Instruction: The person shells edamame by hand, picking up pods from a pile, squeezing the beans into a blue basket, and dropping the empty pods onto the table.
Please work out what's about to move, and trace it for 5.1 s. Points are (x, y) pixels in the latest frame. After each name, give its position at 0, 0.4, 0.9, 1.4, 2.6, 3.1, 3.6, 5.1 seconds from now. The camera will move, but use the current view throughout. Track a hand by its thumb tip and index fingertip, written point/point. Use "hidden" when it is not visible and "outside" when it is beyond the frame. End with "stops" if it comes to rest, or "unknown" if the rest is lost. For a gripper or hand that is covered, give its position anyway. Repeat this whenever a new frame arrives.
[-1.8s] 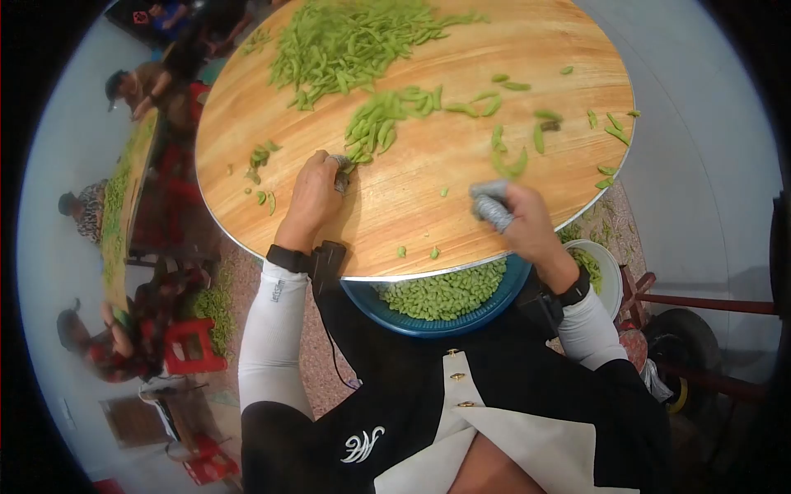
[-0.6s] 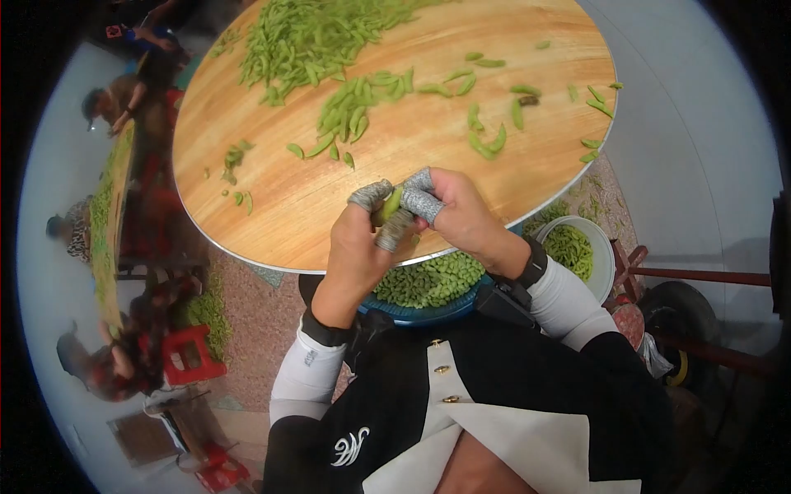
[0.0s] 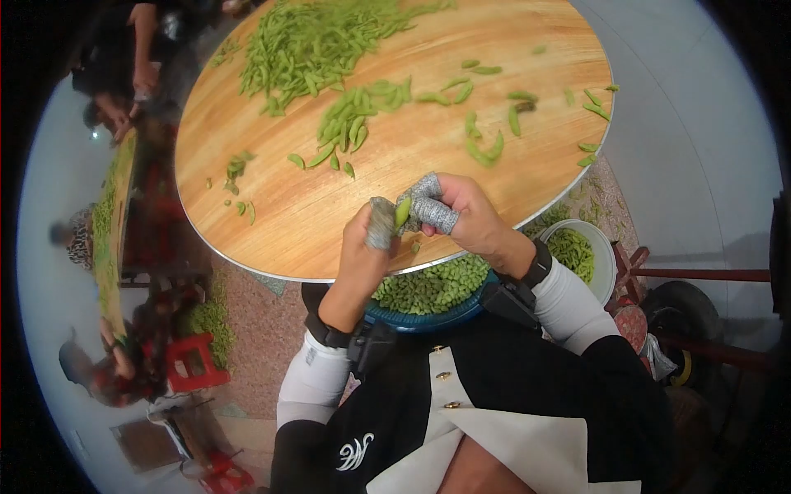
green edamame pod: (403, 212) (399, 210) (400, 223) (396, 217) (491, 163) hidden hidden hidden
left hand: (405, 222)/(394, 215) (399, 218)/(395, 216) (390, 225)/(392, 224) (389, 222)/(393, 220) (321, 238)/(314, 219) (437, 220)/(437, 190) (455, 209)/(459, 189) (394, 267)/(410, 249)
right hand: (414, 207)/(409, 211) (408, 214)/(407, 217) (412, 223)/(410, 226) (408, 225)/(410, 214) (516, 147)/(514, 130) (491, 170)/(487, 157) (511, 154)/(510, 143) (506, 147)/(505, 135)

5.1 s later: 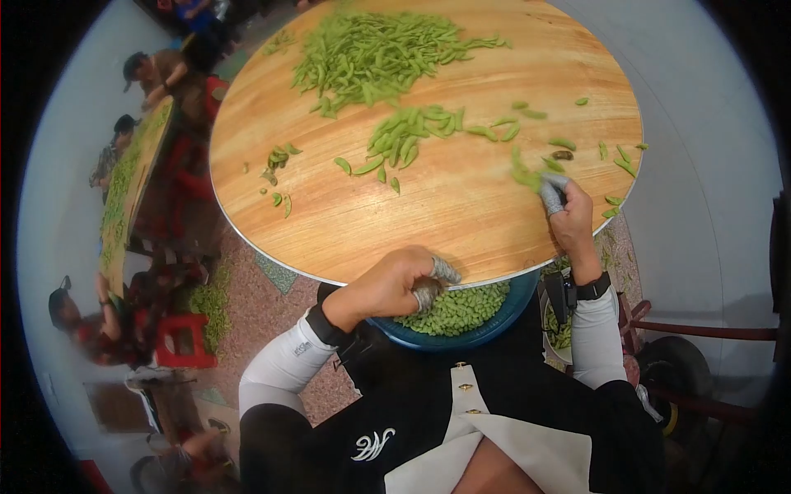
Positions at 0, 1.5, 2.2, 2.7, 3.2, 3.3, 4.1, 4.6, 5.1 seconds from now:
green edamame pod: (368, 165) (413, 144) (425, 143) (428, 144) (431, 139) (431, 139) (423, 148) (430, 148) (416, 158)
left hand: (432, 284)/(451, 269) (402, 140)/(402, 129) (411, 147)/(416, 154) (420, 150)/(422, 156) (425, 153)/(427, 154) (420, 145)/(428, 156) (424, 155)/(425, 153) (425, 157)/(427, 151) (414, 158)/(417, 153)
right hand: (545, 191)/(546, 180) (434, 150)/(433, 152) (434, 143)/(431, 149) (434, 146)/(433, 150) (438, 142)/(438, 146) (438, 143)/(437, 146) (439, 157)/(441, 156) (440, 152)/(440, 156) (435, 168)/(435, 163)

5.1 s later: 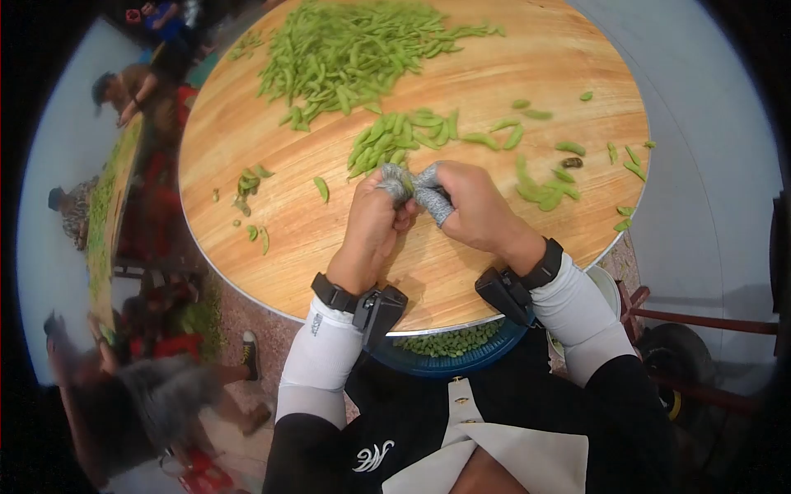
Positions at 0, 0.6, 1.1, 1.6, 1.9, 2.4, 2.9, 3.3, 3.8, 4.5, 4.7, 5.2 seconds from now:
green edamame pod: (408, 184) (552, 202) (552, 202) hidden hidden hidden hidden hidden hidden hidden hidden hidden
green edamame pod: (321, 189) (321, 189) (332, 170) (415, 168) (417, 172) (417, 172) (418, 169) (411, 183) (422, 170) (420, 173) (417, 177) (437, 155)
left hand: (405, 184)/(409, 178) (383, 257)/(401, 231) (329, 182)/(330, 179) (402, 173)/(406, 171) (406, 178)/(408, 175) (413, 188)/(408, 175) (407, 172)/(416, 180) (402, 172)/(408, 177) (420, 179)/(420, 174) (416, 185)/(414, 170) (411, 181)/(412, 177) (403, 197)/(405, 178)
right hand: (433, 197)/(432, 191) (558, 161)/(554, 148) (422, 172)/(412, 167) (430, 164)/(429, 172) (428, 168)/(429, 175) (429, 166)/(429, 172) (430, 169)/(430, 171) (429, 175)/(429, 178) (435, 164)/(436, 171) (429, 172)/(431, 175) (428, 177)/(428, 178) (447, 153)/(445, 151)

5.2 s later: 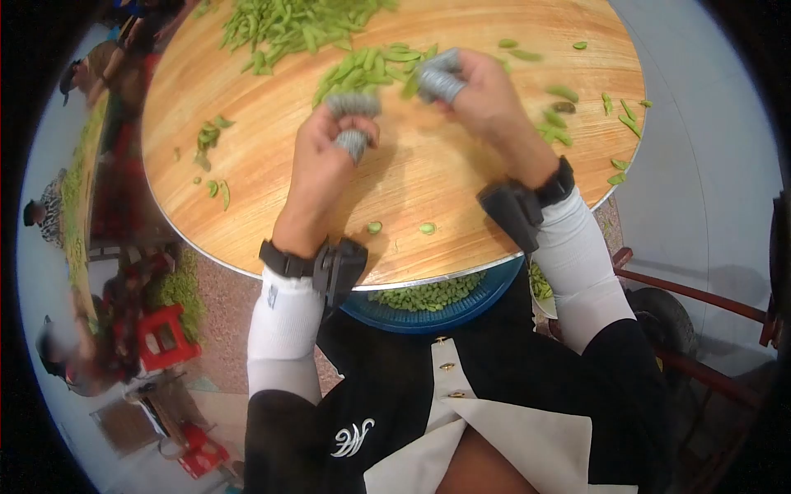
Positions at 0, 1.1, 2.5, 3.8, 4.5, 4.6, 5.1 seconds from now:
green edamame pod: hidden (329, 102) (394, 95) (385, 100) (384, 105) (377, 106) (393, 102)
left hand: (371, 130)/(374, 109) (338, 113)/(329, 103) (385, 105)/(390, 100) (384, 118)/(370, 106) (382, 122)/(369, 110) (376, 122)/(364, 111) (395, 116)/(389, 107)
right hand: (424, 82)/(422, 80) (491, 34)/(483, 31) (407, 93)/(404, 99) (413, 97)/(399, 89) (407, 101)/(402, 102) stops

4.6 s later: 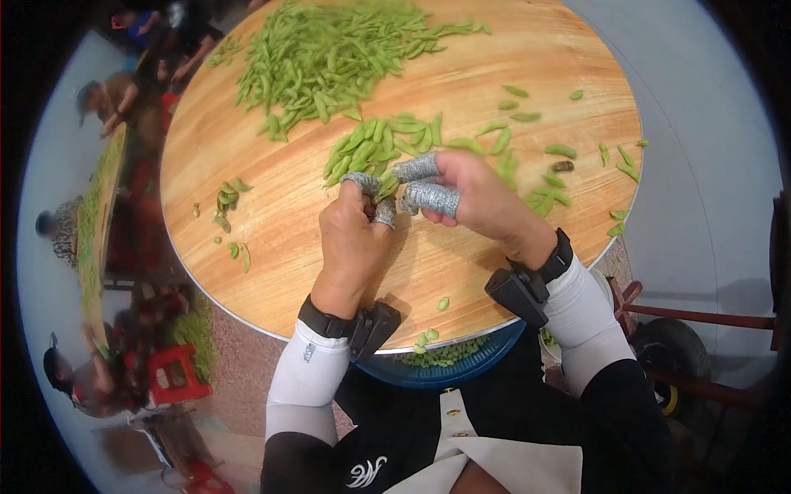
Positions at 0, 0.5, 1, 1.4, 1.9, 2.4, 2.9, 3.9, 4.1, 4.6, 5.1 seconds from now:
green edamame pod: (387, 188) (401, 185) (394, 190) (400, 202) (401, 202) (401, 204) (402, 198) (501, 134) hidden hidden hidden
green edamame pod: hidden hidden hidden hidden hidden hidden hidden hidden hidden (442, 214) (417, 211)
left hand: (387, 203)/(376, 193) (404, 198)/(398, 189) (394, 195)/(396, 199) (392, 191)/(399, 197) (397, 193)/(407, 197) (401, 197)/(406, 198) (400, 200)/(401, 193) (419, 303)/(426, 292) (402, 202)/(385, 191) (373, 196)/(360, 191) (358, 184)/(350, 177)
right hand: (413, 192)/(406, 190) (417, 187)/(409, 181) (412, 198)/(409, 194) (415, 198)/(412, 198) (422, 192)/(413, 192) (420, 194)/(411, 195) (411, 201)/(406, 197) (523, 124)/(526, 117) (514, 139)/(514, 131) (461, 203)/(454, 197) (427, 217)/(419, 207)

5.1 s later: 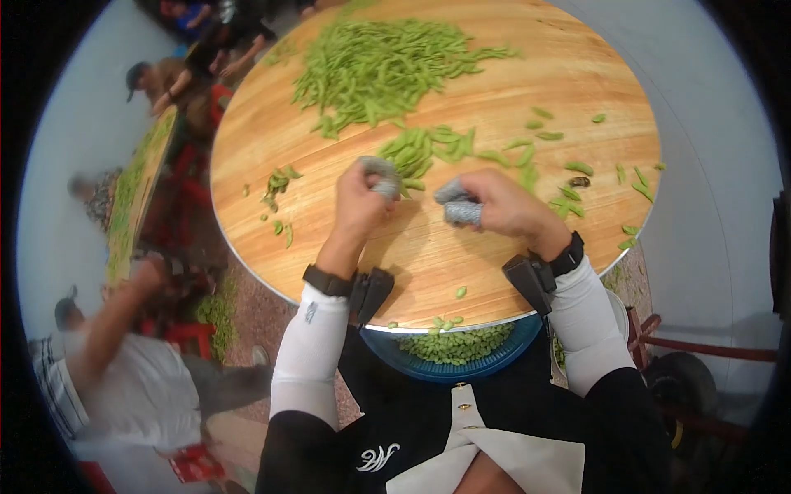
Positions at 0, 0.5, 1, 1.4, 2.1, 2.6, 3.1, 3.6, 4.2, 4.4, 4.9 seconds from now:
green edamame pod: (445, 204) (431, 184) (430, 180) (434, 181) (434, 178) (433, 188) (433, 192) (471, 207) (463, 210) hidden hidden
green edamame pod: hidden hidden hidden hidden hidden hidden hidden (416, 182) (423, 180) (419, 189) (439, 173)
left hand: (398, 179)/(392, 172) (421, 189)/(419, 179) (417, 182)/(425, 188) (422, 190)/(427, 186) (428, 189)/(429, 180) (417, 175)/(424, 189) (421, 179)/(427, 187) (448, 248)/(445, 241) (423, 190)/(413, 178) (417, 199)/(411, 186) (435, 189)/(435, 179)
right hand: (453, 208)/(447, 201) (446, 185)/(443, 185) (442, 183)/(442, 188) (443, 184)/(443, 191) (441, 180)/(441, 187) (448, 188)/(445, 190) (445, 190)/(437, 191) (479, 180)/(477, 177) (481, 208)/(474, 202) (468, 200)/(466, 191) (455, 176)/(449, 183)

